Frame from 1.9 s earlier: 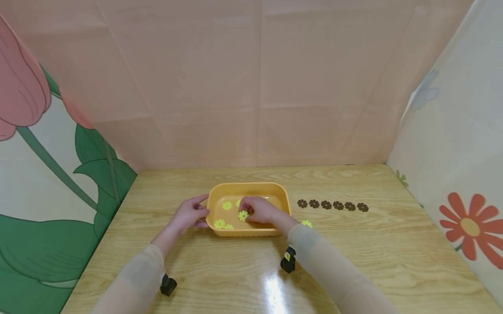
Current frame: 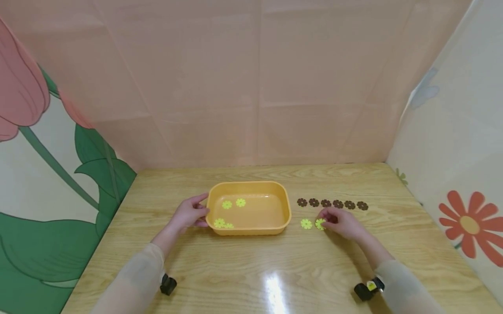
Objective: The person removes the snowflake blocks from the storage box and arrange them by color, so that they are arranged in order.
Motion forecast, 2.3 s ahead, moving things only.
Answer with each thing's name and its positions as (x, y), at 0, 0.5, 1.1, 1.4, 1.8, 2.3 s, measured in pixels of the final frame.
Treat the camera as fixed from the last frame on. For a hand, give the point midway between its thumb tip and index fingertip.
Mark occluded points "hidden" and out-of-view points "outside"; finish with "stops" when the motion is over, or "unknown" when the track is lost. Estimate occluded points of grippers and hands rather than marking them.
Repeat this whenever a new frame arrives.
right hand: (329, 222) (327, 221) (328, 216) (320, 207) (298, 199) (265, 203)

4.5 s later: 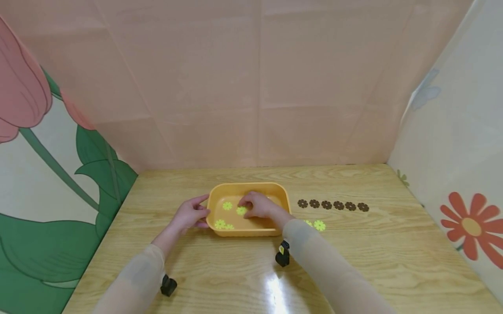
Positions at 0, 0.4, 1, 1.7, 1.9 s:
yellow snowflake block: (241, 210) (242, 213) (241, 212) (247, 206) (260, 204)
right hand: (251, 212) (252, 214) (250, 213) (256, 207) (270, 204)

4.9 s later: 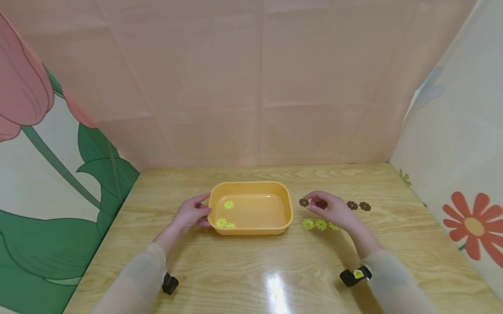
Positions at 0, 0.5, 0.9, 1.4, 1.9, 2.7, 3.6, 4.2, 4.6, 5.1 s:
yellow snowflake block: (230, 226) (230, 226) (230, 226) (230, 226) (230, 226) (232, 222) (234, 218) (262, 203) (306, 202) (346, 219)
right hand: (315, 204) (272, 205) (253, 210) (238, 219) (235, 222) (240, 221) (242, 219) (270, 205) (314, 204) (354, 219)

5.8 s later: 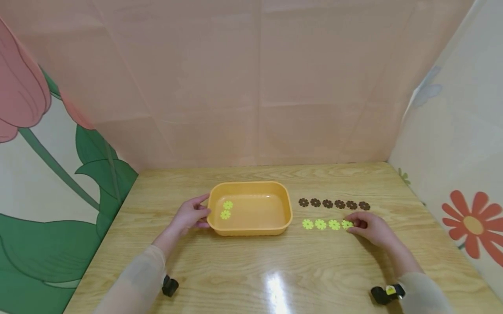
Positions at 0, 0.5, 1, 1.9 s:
right hand: (356, 225) (360, 218) (339, 208) (269, 200)

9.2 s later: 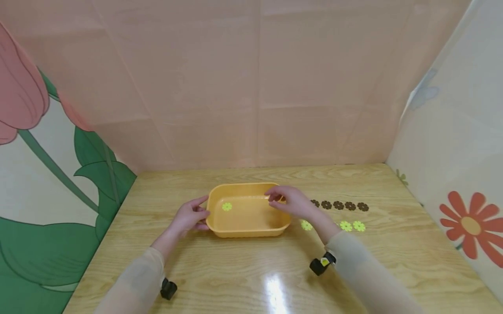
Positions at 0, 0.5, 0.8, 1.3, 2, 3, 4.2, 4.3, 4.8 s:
yellow snowflake block: (226, 207) (226, 207) (226, 207) (226, 207) (227, 211) (229, 214) (248, 201) (258, 198) (326, 204)
right hand: (277, 200) (248, 206) (239, 206) (237, 208) (236, 213) (238, 216) (257, 202) (267, 198) (336, 203)

